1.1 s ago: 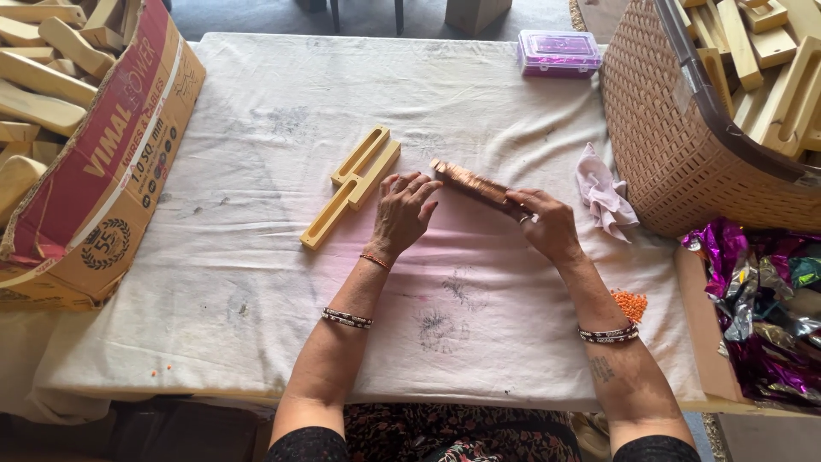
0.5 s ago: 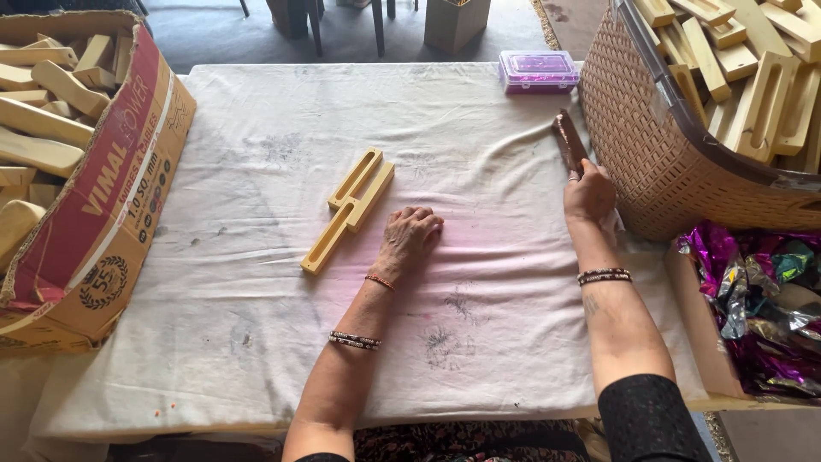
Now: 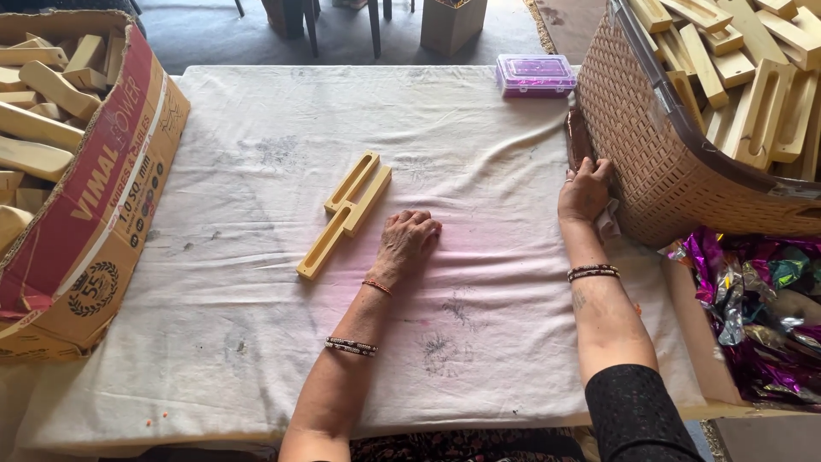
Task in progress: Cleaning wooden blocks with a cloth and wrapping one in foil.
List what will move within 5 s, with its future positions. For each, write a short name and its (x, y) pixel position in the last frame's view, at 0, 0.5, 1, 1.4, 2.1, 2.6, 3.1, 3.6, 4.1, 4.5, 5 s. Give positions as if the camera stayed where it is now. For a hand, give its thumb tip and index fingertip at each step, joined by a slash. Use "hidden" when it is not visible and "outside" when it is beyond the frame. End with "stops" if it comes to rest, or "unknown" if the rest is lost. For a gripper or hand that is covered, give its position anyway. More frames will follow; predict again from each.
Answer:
copper foil roll: (579, 144) (577, 150) (570, 151) (570, 151) (572, 150) (566, 149) (566, 152) (571, 154) (570, 155) (573, 156) (580, 161)
pale pink cloth: (608, 221) (608, 221) (577, 209) (500, 251) (505, 253) (505, 253) (505, 253) (505, 253) (505, 253) (505, 253) (496, 247)
right hand: (571, 171)/(585, 160) (573, 196)/(589, 184) (583, 217)/(579, 216) (499, 241)/(494, 242) (549, 170)/(564, 166) (565, 174)/(572, 165) (580, 173)/(583, 169) (569, 181)/(584, 178) (575, 175)/(581, 185) (582, 174)/(588, 176) (479, 264)/(477, 243)

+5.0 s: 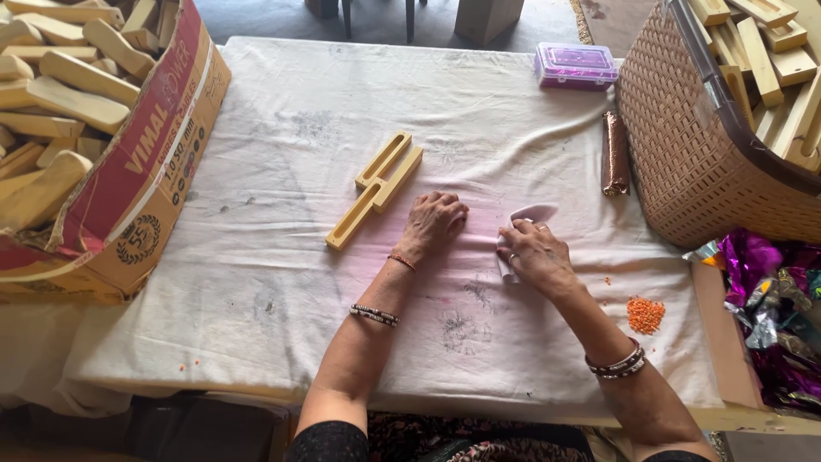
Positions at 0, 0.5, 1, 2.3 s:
pale pink cloth: (521, 235) (521, 237) (521, 238) (547, 229)
slotted wooden block: (384, 159) (381, 159) (433, 159) (486, 186)
slotted wooden block: (399, 177) (397, 174) (436, 191) (480, 227)
left hand: (463, 216)/(463, 212) (392, 194)/(366, 172) (428, 204)/(418, 192) (469, 235)/(472, 222)
right hand: (502, 250)/(501, 230) (501, 238)/(503, 232) (503, 237)/(504, 231) (556, 207)/(565, 191)

